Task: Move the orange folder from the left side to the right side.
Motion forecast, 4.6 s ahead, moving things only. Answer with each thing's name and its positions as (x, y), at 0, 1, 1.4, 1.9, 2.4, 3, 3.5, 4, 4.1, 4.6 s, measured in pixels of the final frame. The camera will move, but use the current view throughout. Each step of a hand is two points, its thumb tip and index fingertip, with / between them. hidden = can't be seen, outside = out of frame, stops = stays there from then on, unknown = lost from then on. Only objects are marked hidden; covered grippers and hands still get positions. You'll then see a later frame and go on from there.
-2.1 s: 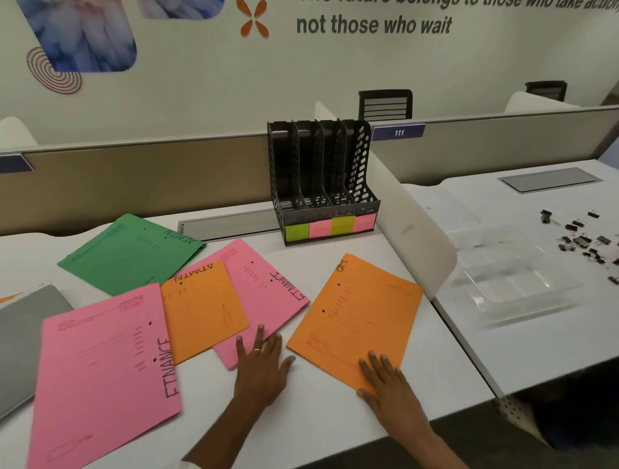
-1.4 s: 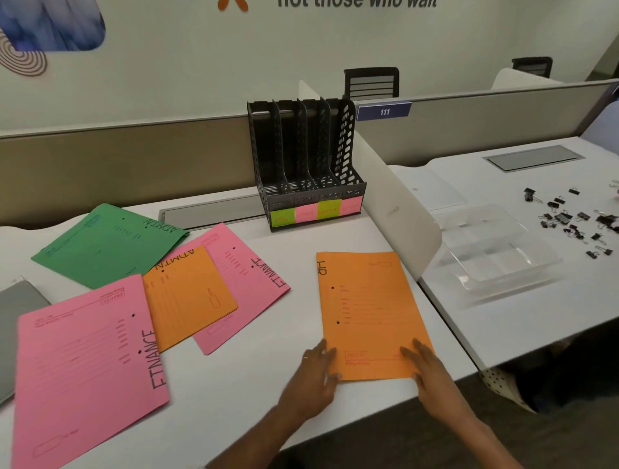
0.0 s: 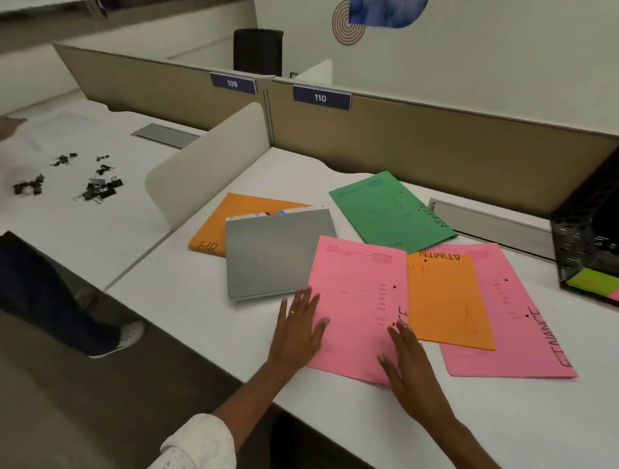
thick orange HR folder: (237, 213) (222, 204) (217, 197) (174, 170) (149, 153) (352, 220) (605, 399) outside outside outside
left hand: (319, 314)/(311, 291) (199, 241)/(188, 233) (205, 232)/(200, 229) (169, 182)/(165, 175) (117, 129)/(111, 114) (297, 196)/(304, 181) (547, 369)/(541, 336) outside outside outside
right hand: (376, 350)/(386, 325) (230, 274)/(239, 249) (231, 265)/(238, 242) (236, 252)/(248, 228) (243, 210)/(258, 190) (411, 258)/(415, 245) outside outside outside outside

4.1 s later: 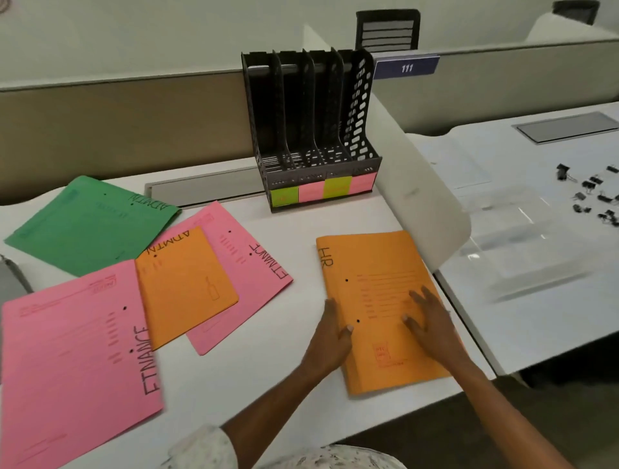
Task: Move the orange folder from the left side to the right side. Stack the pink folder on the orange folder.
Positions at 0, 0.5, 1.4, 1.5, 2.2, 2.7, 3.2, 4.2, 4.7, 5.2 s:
thick orange HR folder: (385, 309) (401, 308) (391, 318) stops
pink FINANCE folder: (237, 269) (237, 269) (222, 273) (213, 275) (228, 276) (229, 270) (237, 306) (292, 337) (293, 341) (284, 342)
pink FINANCE folder: (77, 367) (77, 367) (77, 367) (77, 367) (77, 367) (77, 367) (77, 367) (77, 367) (77, 367) (32, 368)
left hand: (353, 321)/(339, 294) (360, 324)/(352, 294) (170, 343)/(154, 322) (159, 341)/(145, 322) (140, 306)/(128, 273) (178, 240)/(190, 244) (186, 289)/(195, 283) (272, 372)/(253, 341) (186, 389)/(156, 363) outside
right hand: (402, 320)/(412, 295) (390, 320)/(397, 299) (257, 290)/(273, 272) (246, 294)/(258, 275) (292, 231)/(292, 226) (283, 182)/(295, 161) (310, 324)/(312, 301) (315, 384)/(322, 347) (223, 390)/(236, 344) (41, 404)/(78, 368)

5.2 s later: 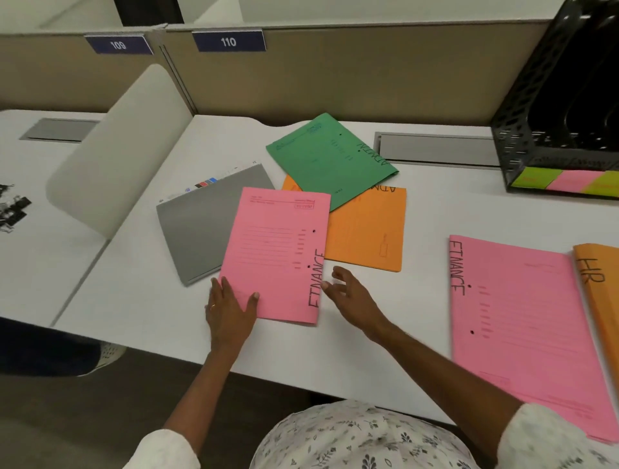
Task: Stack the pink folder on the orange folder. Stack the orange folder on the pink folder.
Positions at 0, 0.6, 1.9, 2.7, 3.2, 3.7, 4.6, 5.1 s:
pink FINANCE folder: (278, 253) (295, 243) (494, 271) (517, 330) (528, 327) stops
orange ADMIN folder: (363, 227) (363, 227) (363, 227) (363, 227) (363, 227) (332, 219) (353, 270) (375, 301)
left hand: (256, 295)/(223, 280) (273, 280)/(260, 248) (452, 264)/(457, 248) (470, 330)/(462, 298) (379, 290)/(371, 269) (277, 233)/(266, 236) (266, 277)/(276, 284) (317, 319)/(319, 290)
right hand: (322, 282)/(334, 268) (325, 273)/(340, 245) (576, 312)/(616, 291) (524, 362)/(540, 333) (433, 300)/(444, 274) (386, 255)/(396, 260) (385, 279)/(391, 263) (403, 309)/(431, 285)

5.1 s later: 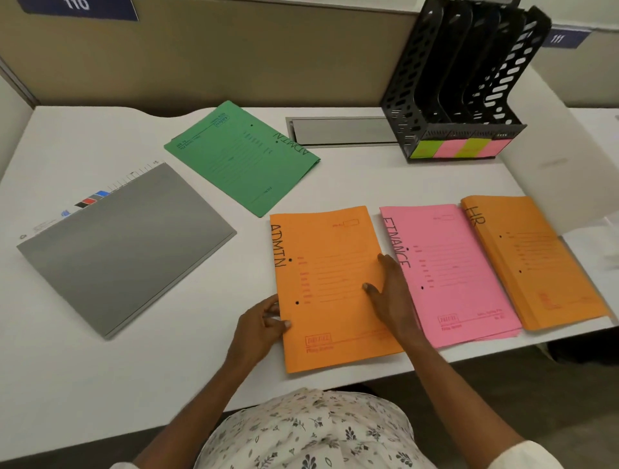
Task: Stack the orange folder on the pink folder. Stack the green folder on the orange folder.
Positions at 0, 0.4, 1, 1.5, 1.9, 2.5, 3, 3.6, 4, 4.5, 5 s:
orange ADMIN folder: (334, 285) (340, 284) (349, 299) (349, 299) (349, 299) (349, 299) (349, 299) (349, 299) (349, 299) hidden hidden
green ADMIN folder: (242, 157) (242, 157) (242, 157) (242, 157) (243, 155) (276, 149) (332, 141) (338, 197) (341, 229) (340, 281) (345, 280)
left hand: (293, 323)/(287, 293) (319, 318)/(308, 285) (298, 271)/(285, 243) (275, 217)/(260, 200) (270, 218)/(259, 201) (222, 133)/(187, 109) (221, 152)/(226, 139) (305, 250)/(299, 234) (285, 283)/(277, 272) (320, 356)/(299, 336) (330, 362)/(306, 333)
right hand: (365, 286)/(382, 258) (341, 306)/(362, 275) (325, 257)/(343, 231) (303, 176)/(319, 163) (297, 156)/(309, 155) (335, 130)/(332, 122) (430, 128)/(424, 117) (372, 238)/(373, 220) (386, 262)/(383, 244) (382, 308)/(393, 263) (375, 331)/(375, 296)

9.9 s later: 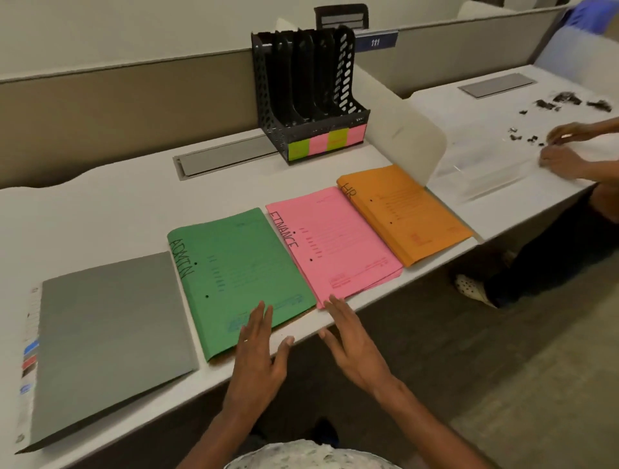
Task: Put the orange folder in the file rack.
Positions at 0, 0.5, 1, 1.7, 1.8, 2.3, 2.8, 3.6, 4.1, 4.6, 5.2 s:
thick orange HR folder: (402, 213) (402, 213) (402, 213) (402, 213) (401, 212) (403, 206) (384, 193) (366, 77) (326, 15) (292, 58) (290, 71)
left hand: (290, 337)/(269, 303) (382, 293)/(361, 264) (400, 228)/(373, 221) (411, 214)/(384, 225) (413, 221)/(386, 229) (414, 210)/(399, 204) (375, 182)/(360, 176) (366, 142)/(339, 119) (324, 98)/(318, 66) (310, 116)/(302, 92) (318, 117)/(306, 94)
right hand: (322, 331)/(325, 298) (410, 300)/(419, 274) (431, 235)/(431, 223) (437, 247)/(420, 233) (438, 251)/(422, 234) (449, 220)/(435, 211) (444, 145)/(426, 150) (405, 81)/(406, 77) (347, 42)/(355, 31) (319, 68)/(321, 63) (344, 123)/(341, 117)

